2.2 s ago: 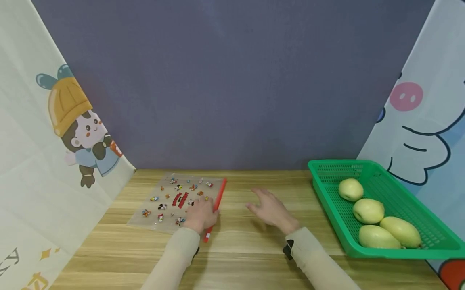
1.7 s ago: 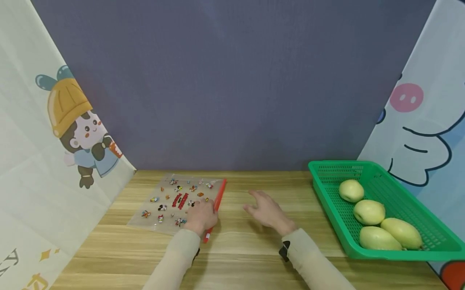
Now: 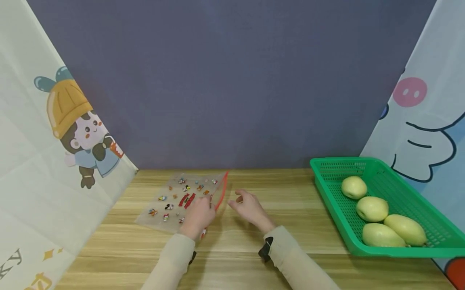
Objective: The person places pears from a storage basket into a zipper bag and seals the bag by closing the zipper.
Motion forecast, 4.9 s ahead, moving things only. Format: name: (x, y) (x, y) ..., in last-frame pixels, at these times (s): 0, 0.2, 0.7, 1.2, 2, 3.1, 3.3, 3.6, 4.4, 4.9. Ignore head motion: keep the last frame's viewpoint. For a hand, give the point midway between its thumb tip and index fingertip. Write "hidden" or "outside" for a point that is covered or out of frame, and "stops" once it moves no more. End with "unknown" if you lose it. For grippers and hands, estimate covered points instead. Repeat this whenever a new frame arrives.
clear zipper bag with red zip and cartoon print: (186, 201) (187, 201) (192, 201) (197, 201) (200, 201) (222, 194) (225, 193) (224, 191) (224, 189) (227, 188)
left hand: (213, 202) (214, 203) (219, 204) (223, 207) (226, 210) (224, 190) (220, 187) (216, 183) (205, 178) (211, 179)
right hand: (233, 198) (233, 198) (231, 197) (234, 198) (239, 196) (251, 196) (252, 195) (255, 193) (264, 185) (267, 183)

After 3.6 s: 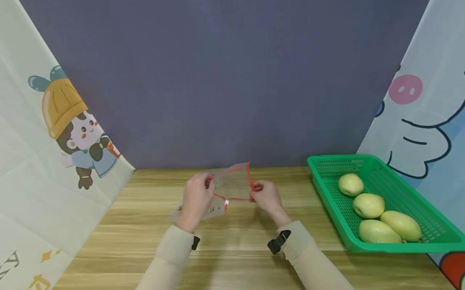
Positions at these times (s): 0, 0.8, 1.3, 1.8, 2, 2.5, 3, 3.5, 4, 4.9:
clear zipper bag with red zip and cartoon print: (222, 190) (222, 188) (225, 187) (229, 187) (231, 188) (232, 190) stops
left hand: (214, 182) (203, 177) (208, 178) (216, 181) (219, 183) (223, 183) stops
right hand: (253, 191) (261, 184) (264, 181) (265, 179) (265, 178) (264, 180) (265, 183) (268, 184) (276, 179) (299, 166)

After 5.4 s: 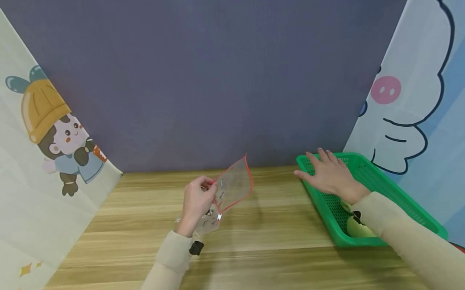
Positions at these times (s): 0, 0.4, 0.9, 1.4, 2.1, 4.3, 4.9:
clear zipper bag with red zip and cartoon print: (225, 193) (226, 193) (226, 193) (225, 193) (219, 202) stops
pale yellow-green pear: (354, 201) (354, 201) (354, 201) (354, 201) (354, 201) hidden (349, 212)
left hand: (217, 186) (219, 186) (219, 185) (219, 185) (214, 193) stops
right hand: (304, 162) (317, 161) (326, 163) (335, 166) (340, 186) unknown

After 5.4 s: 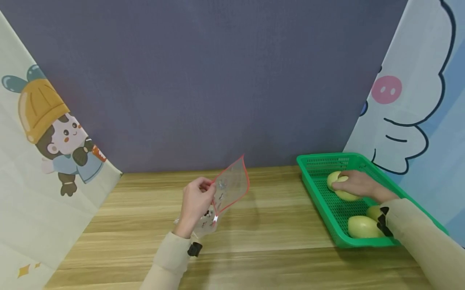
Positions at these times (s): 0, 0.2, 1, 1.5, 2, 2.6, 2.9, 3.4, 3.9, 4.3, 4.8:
pale yellow-green pear: (348, 189) (346, 188) (339, 176) (329, 172) (321, 168) (310, 167) (300, 170) (290, 171) (286, 169) (279, 170) (272, 171)
right hand: (340, 182) (338, 180) (331, 172) (321, 167) (314, 162) (303, 163) (294, 167) (284, 168) (280, 167) (273, 166) (266, 169)

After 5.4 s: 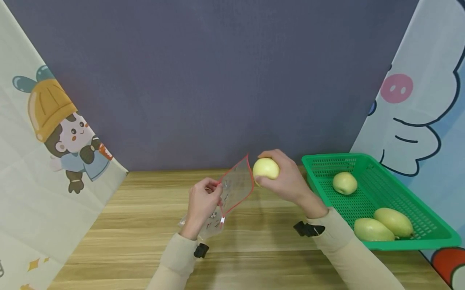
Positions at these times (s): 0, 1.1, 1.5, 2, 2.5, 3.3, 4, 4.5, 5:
clear zipper bag with red zip and cartoon print: (228, 195) (228, 199) (228, 200) (227, 200) (228, 201) (229, 207) (232, 203) (231, 196) (232, 194)
pale yellow-green pear: (266, 172) (247, 176) (243, 180) (242, 187) (241, 190) (231, 210) (223, 214) (218, 209) (216, 210)
left hand: (223, 187) (225, 188) (226, 187) (225, 186) (226, 186) (227, 186) (224, 181) (220, 175) (221, 175)
right hand: (260, 169) (241, 174) (237, 180) (236, 188) (235, 192) (236, 188) (246, 182) (262, 177) (277, 171)

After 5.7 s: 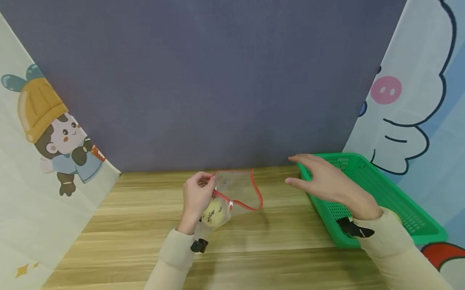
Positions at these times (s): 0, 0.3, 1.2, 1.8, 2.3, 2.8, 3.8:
right hand: (291, 169) (298, 168) (315, 171) (330, 176) (342, 180) (349, 185) (361, 197)

